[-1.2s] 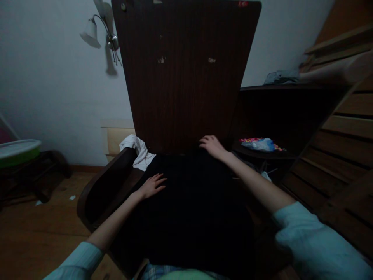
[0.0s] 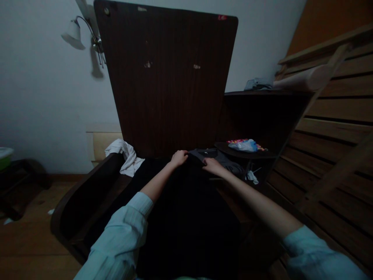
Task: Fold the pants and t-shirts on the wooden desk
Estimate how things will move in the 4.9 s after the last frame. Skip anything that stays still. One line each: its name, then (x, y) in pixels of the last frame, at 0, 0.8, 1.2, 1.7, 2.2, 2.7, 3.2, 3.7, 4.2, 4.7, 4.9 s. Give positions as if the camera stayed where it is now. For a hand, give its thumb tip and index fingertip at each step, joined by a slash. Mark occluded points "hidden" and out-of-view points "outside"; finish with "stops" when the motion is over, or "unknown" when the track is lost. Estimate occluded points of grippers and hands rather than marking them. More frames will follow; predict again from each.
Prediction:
black t-shirt with pink lettering: (184, 212) (174, 212) (167, 212) (162, 213) (168, 216) (159, 219) (176, 205) (175, 207) (165, 205) (167, 213) (166, 213)
left hand: (188, 156)/(191, 154) (169, 174)/(170, 166) (144, 172)/(139, 171) (131, 173)/(124, 177) (150, 185)/(153, 177) (103, 231)/(106, 217) (185, 245)/(187, 241) (222, 217)/(227, 215) (166, 226)/(171, 225) (165, 222)/(168, 208) (169, 210)/(170, 198)
right hand: (202, 164)/(203, 162) (188, 181)/(185, 179) (187, 164)/(184, 164) (169, 178)/(171, 171) (150, 167)/(153, 168) (150, 159)/(148, 157) (180, 155)/(183, 151) (190, 160)/(190, 158) (173, 156)/(173, 157) (171, 204)/(170, 190) (170, 206)/(171, 192)

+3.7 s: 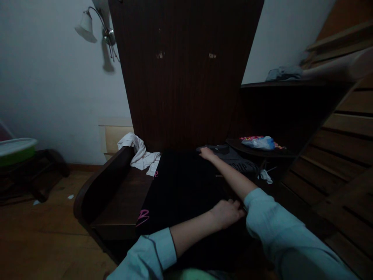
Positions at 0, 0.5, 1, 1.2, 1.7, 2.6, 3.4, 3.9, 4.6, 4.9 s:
black t-shirt with pink lettering: (185, 201) (176, 199) (179, 206) (177, 206) (180, 198) (179, 200) (181, 201) (182, 203) (180, 196) (181, 200)
left hand: (235, 215)/(240, 213) (178, 219)/(183, 218) (177, 214)/(179, 201) (179, 204)/(180, 192) (182, 173)/(180, 167) (178, 183)/(178, 179) (159, 262)/(176, 236) (148, 247)/(168, 240) (157, 237)/(163, 211) (146, 242)/(163, 230)
right hand: (201, 155)/(200, 154) (184, 151)/(183, 151) (182, 198)/(181, 184) (181, 200)/(181, 186) (184, 182)/(186, 178) (194, 239)/(187, 217) (212, 248)/(203, 225) (219, 244)/(204, 241) (216, 232)/(207, 210) (226, 230)/(212, 228)

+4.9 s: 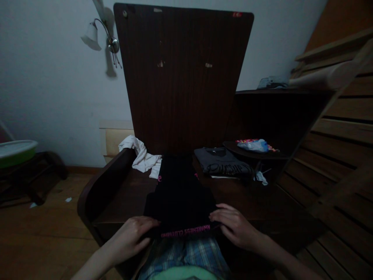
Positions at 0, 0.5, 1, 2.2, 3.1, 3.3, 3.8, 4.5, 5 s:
black t-shirt with pink lettering: (180, 198) (178, 178) (178, 180) (179, 200) (185, 201) (186, 198) (227, 136) (225, 151) (225, 151)
white t-shirt: (141, 156) (141, 156) (141, 156) (141, 156) (141, 156) (141, 156) (141, 156) (158, 181) (185, 202)
left hand: (146, 237)/(162, 226) (159, 160)/(157, 157) (163, 196)/(163, 184) (160, 192)/(157, 188) (166, 198)/(160, 190) (167, 194)/(162, 181) (203, 139)/(198, 129) (149, 177)/(150, 173) (177, 179)/(171, 182)
right hand: (221, 225)/(208, 224) (201, 159)/(197, 156) (184, 201)/(176, 185) (207, 202)/(205, 208) (202, 189)/(204, 189) (200, 187)/(201, 180) (237, 135)/(239, 130) (188, 176)/(186, 169) (192, 183)/(192, 180)

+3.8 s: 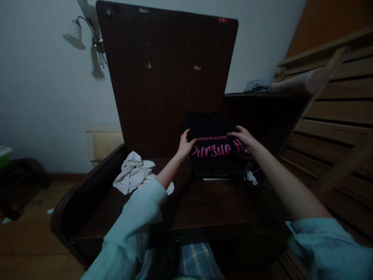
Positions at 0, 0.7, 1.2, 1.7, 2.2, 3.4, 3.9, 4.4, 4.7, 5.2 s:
black t-shirt with pink lettering: (213, 140) (212, 155) stops
white t-shirt: (135, 173) (148, 187) (175, 211) (180, 209) (179, 195) (196, 201) (183, 200) (166, 184) (159, 201) (159, 205)
left hand: (193, 142)/(188, 132) (138, 183)/(140, 178) (167, 184)/(161, 187) (163, 188)/(163, 189) (178, 188)/(180, 189) (177, 200)/(182, 189) (143, 160)/(150, 162) unknown
right hand: (226, 137)/(228, 132) (179, 180)/(177, 173) (183, 188)/(183, 184) (208, 196)/(206, 196) (195, 168)/(188, 166) (194, 171)/(188, 172) (206, 159)/(204, 162) (198, 141)/(198, 136) (177, 200)/(173, 194) (191, 204)/(194, 206)

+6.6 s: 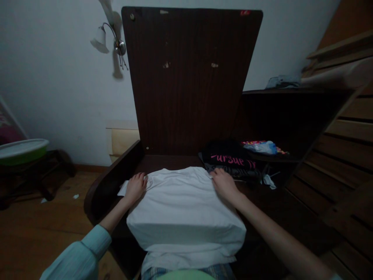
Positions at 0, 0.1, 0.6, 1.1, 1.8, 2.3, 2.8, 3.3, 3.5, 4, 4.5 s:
left hand: (147, 180)/(145, 175) (142, 180)/(141, 177) (135, 182)/(133, 186) (161, 210)/(164, 198) (149, 210)/(157, 207) (146, 207)/(154, 204) (144, 204)/(155, 197) (149, 195)/(149, 201) (149, 195)/(154, 203) (162, 184)/(164, 184) (160, 173)/(160, 175)
right hand: (214, 179)/(210, 179) (195, 185)/(192, 182) (161, 187)/(162, 178) (171, 171)/(173, 175) (170, 178)/(172, 174) (171, 180)/(174, 173) (175, 192)/(173, 194) (173, 188)/(168, 185) (175, 192)/(170, 192) (166, 194)/(162, 189) (177, 188)/(177, 181)

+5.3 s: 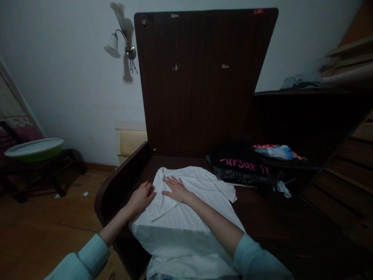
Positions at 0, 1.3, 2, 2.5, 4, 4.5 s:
white t-shirt: (186, 216) (182, 215) (180, 216) (184, 207) (188, 220) (188, 185)
left hand: (155, 193)/(154, 193) (153, 195)/(157, 187) (158, 202)/(154, 193) (171, 175)/(168, 170) (133, 235)/(137, 241) (149, 194)/(150, 186)
right hand: (162, 193)/(163, 181) (225, 177)/(223, 178) (192, 205)/(190, 194) (197, 175)/(196, 169) (256, 255)/(245, 249) (227, 197)/(226, 193)

